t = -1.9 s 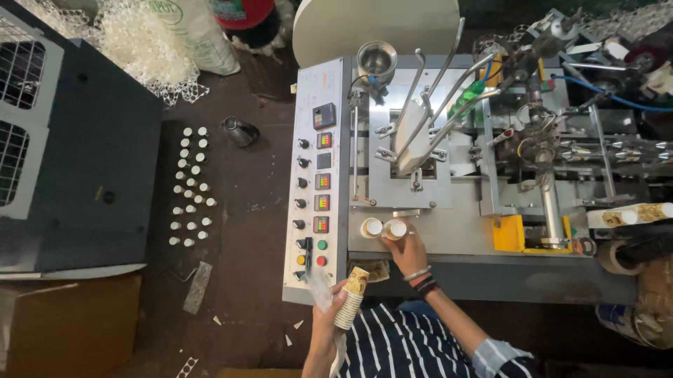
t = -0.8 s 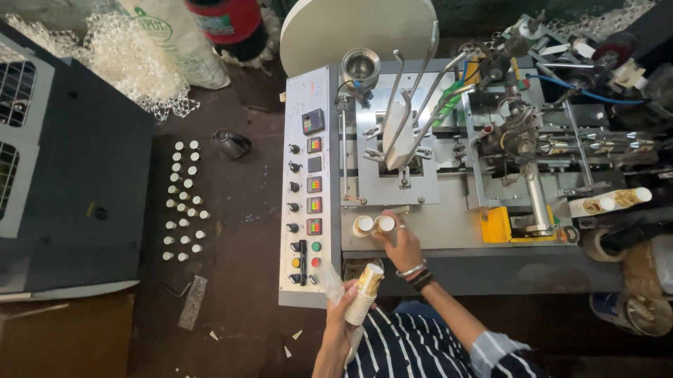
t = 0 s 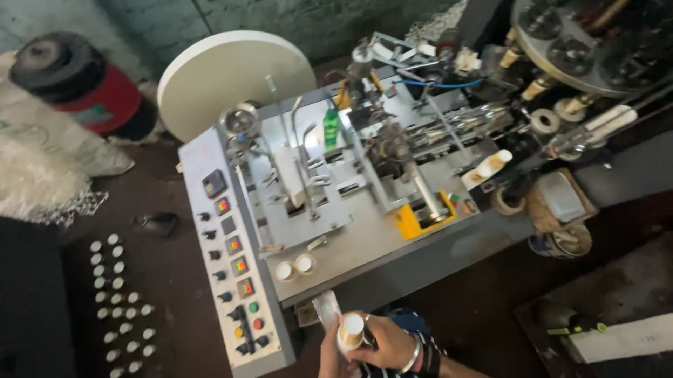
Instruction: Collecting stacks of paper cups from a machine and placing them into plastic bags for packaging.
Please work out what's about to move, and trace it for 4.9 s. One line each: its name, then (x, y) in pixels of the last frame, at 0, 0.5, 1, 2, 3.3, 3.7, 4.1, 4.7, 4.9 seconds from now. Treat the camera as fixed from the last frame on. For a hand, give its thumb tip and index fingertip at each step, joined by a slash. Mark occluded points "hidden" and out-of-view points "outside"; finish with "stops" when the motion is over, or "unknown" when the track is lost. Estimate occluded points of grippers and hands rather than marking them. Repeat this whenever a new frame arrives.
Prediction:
short stack of printed paper cups: (351, 332) (550, 176) (518, 169) hidden hidden hidden hidden hidden hidden
nested stack of printed paper cups: (493, 164) (493, 164) (493, 181) (476, 249) (368, 320) (362, 329) (345, 336) outside outside
bundle of clear plastic bags: (328, 311) (336, 316) (337, 316) (352, 299) (326, 275) (348, 329) (335, 355) (307, 374) (301, 374)
left hand: (332, 317)/(358, 318) (363, 314)/(363, 313) (372, 309)/(377, 307) (373, 299)/(377, 300) (355, 278)/(355, 270) (373, 336)/(338, 298) (358, 365)/(327, 326) (328, 370)/(311, 350) (323, 371)/(301, 348)
right hand: (350, 352)/(344, 320) (525, 182)/(536, 170) (480, 181)/(487, 179) (453, 251)/(457, 239) (411, 351)/(386, 328) (350, 269)/(337, 257) (336, 304)/(327, 296) (313, 275)/(317, 252) (310, 276)/(316, 251)

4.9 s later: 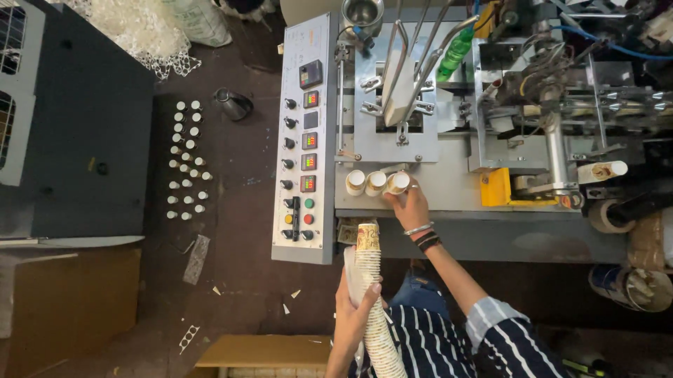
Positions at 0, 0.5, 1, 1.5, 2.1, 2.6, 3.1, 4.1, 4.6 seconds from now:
nested stack of printed paper cups: (372, 302) (376, 302) (403, 290) (422, 279) (376, 287) (375, 281) (396, 277) (431, 254) (390, 266)
bundle of clear plastic bags: (353, 277) (355, 274) (390, 288) (401, 311) (361, 285) (357, 279) (379, 273) (378, 265) (366, 264)
left hand: (377, 285)/(360, 255) (380, 280)/(360, 249) (412, 304)/(385, 254) (419, 333)/(404, 276) (382, 303)/(369, 264) (381, 295)/(367, 261) (401, 295)/(395, 255) (387, 263)/(401, 258) (381, 263)/(395, 256)
right hand: (385, 195)/(402, 173) (398, 192)/(407, 171) (412, 230)/(402, 209) (431, 262)/(421, 248) (407, 202)/(422, 193) (408, 205)/(428, 184) (438, 202)/(451, 179) (436, 253)/(442, 230) (429, 241)/(441, 223)

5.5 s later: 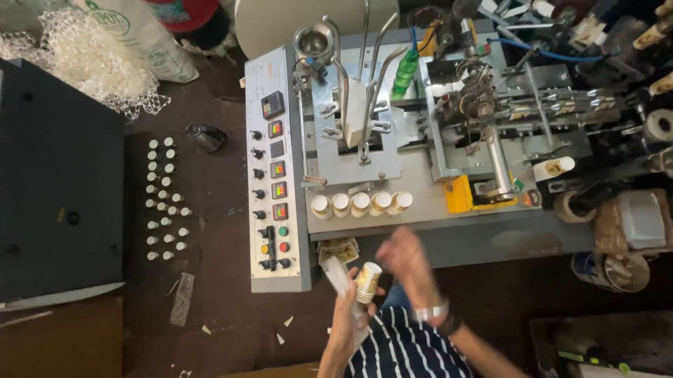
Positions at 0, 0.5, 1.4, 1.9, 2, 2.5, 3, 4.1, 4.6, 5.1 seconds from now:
nested stack of printed paper cups: (367, 282) (435, 204) (450, 188) stops
stack of paper cups: (400, 203) (400, 203) (400, 203) (400, 203) (400, 203) (400, 203) (400, 203) (409, 322) hidden hidden
bundle of clear plastic bags: (340, 279) (364, 273) (424, 268) (437, 253) (429, 250) (447, 265) (371, 234) (380, 276) (341, 334) (369, 265)
clear plastic bag: hidden hidden (460, 279) (481, 295) (478, 292) (464, 311) (418, 251) (407, 317) hidden hidden
left hand: (347, 280)/(358, 267) (388, 284)/(371, 263) (445, 272)/(441, 276) (470, 260)/(469, 257) (466, 257)/(463, 256) (463, 276)/(462, 281) (395, 225)/(390, 224) (399, 286)/(400, 281) (364, 332)/(350, 313) (393, 276)/(390, 276)
right hand: (389, 263)/(397, 234) (424, 213)/(444, 193) (468, 262)/(468, 266) (493, 253)/(475, 245) (496, 251)/(480, 241) (481, 280)/(478, 289) (417, 199)/(412, 198) (401, 285)/(394, 272) (377, 306)/(371, 289) (409, 265)/(402, 252)

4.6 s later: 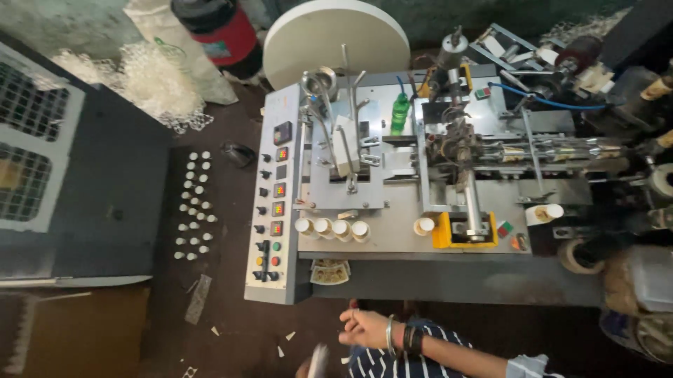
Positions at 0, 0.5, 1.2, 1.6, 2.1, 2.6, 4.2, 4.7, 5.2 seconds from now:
bundle of clear plastic bags: (318, 362) (338, 294) (347, 279) (337, 278) (364, 288) (332, 257) hidden (341, 276) (349, 271)
clear plastic bag: hidden (375, 298) (384, 311) (369, 313) (369, 326) (366, 289) hidden hidden hidden
clear plastic bag: hidden hidden hidden hidden hidden hidden hidden (368, 292) (370, 313)
left hand: (340, 365)/(330, 342) (359, 307)/(359, 308) (363, 291)/(368, 287) (367, 288)/(375, 286) (376, 309)/(377, 308) (353, 254)/(354, 255) unknown
right hand: (344, 336)/(342, 318) (371, 298)/(369, 285) (399, 273)/(390, 278) (379, 272)/(381, 276) (373, 310)/(382, 318) (370, 237)/(366, 234) (343, 318)/(343, 308) (376, 273)/(386, 286) (389, 273)/(382, 279)

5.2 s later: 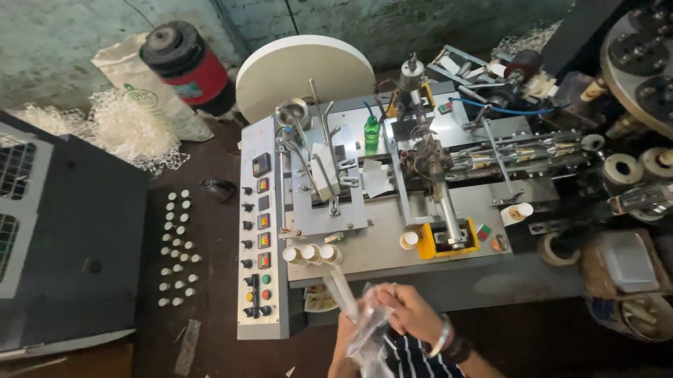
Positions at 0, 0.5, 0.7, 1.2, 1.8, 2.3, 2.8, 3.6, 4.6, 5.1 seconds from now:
stack of paper cups: (330, 254) (330, 254) (330, 254) (330, 254) (335, 356) (334, 361) hidden hidden hidden hidden
bundle of clear plastic bags: (345, 295) (338, 298) (372, 316) (303, 274) (336, 295) (329, 306) outside (324, 298) (327, 281) (313, 290)
clear plastic bag: (369, 336) (356, 343) (355, 359) (339, 289) (336, 352) (336, 359) hidden hidden hidden hidden
clear plastic bag: hidden hidden hidden hidden hidden hidden hidden (345, 297) (336, 321) (319, 334)
left hand: (373, 306)/(377, 306) (360, 311)/(362, 310) (368, 335)/(369, 327) (331, 263)/(331, 260) (355, 305)/(358, 309) (341, 319)/(346, 315) outside (343, 307)/(341, 299) (344, 300)/(348, 299) (331, 307)/(332, 308)
right hand: (384, 294)/(379, 300) (377, 296)/(380, 308) (367, 335)/(368, 336) (333, 240)/(331, 236) (345, 321)/(338, 323) (335, 322)/(336, 309) (341, 343)/(340, 335) (348, 297)/(349, 277) (349, 286)/(345, 285) (337, 305)/(335, 312)

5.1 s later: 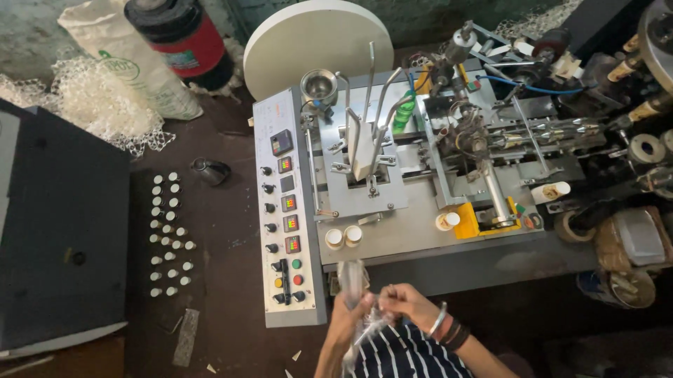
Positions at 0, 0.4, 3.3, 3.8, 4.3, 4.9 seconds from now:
long stack of paper cups: hidden hidden outside outside outside (526, 244)
bundle of clear plastic bags: (351, 286) (362, 296) hidden hidden (463, 265) (421, 259)
clear plastic bag: (367, 331) (361, 348) hidden hidden hidden hidden
left hand: (375, 302)/(374, 303) (380, 329)/(380, 324) unknown
right hand: (384, 299)/(382, 307) (381, 332)/(392, 331) outside outside outside (559, 261)/(565, 224)

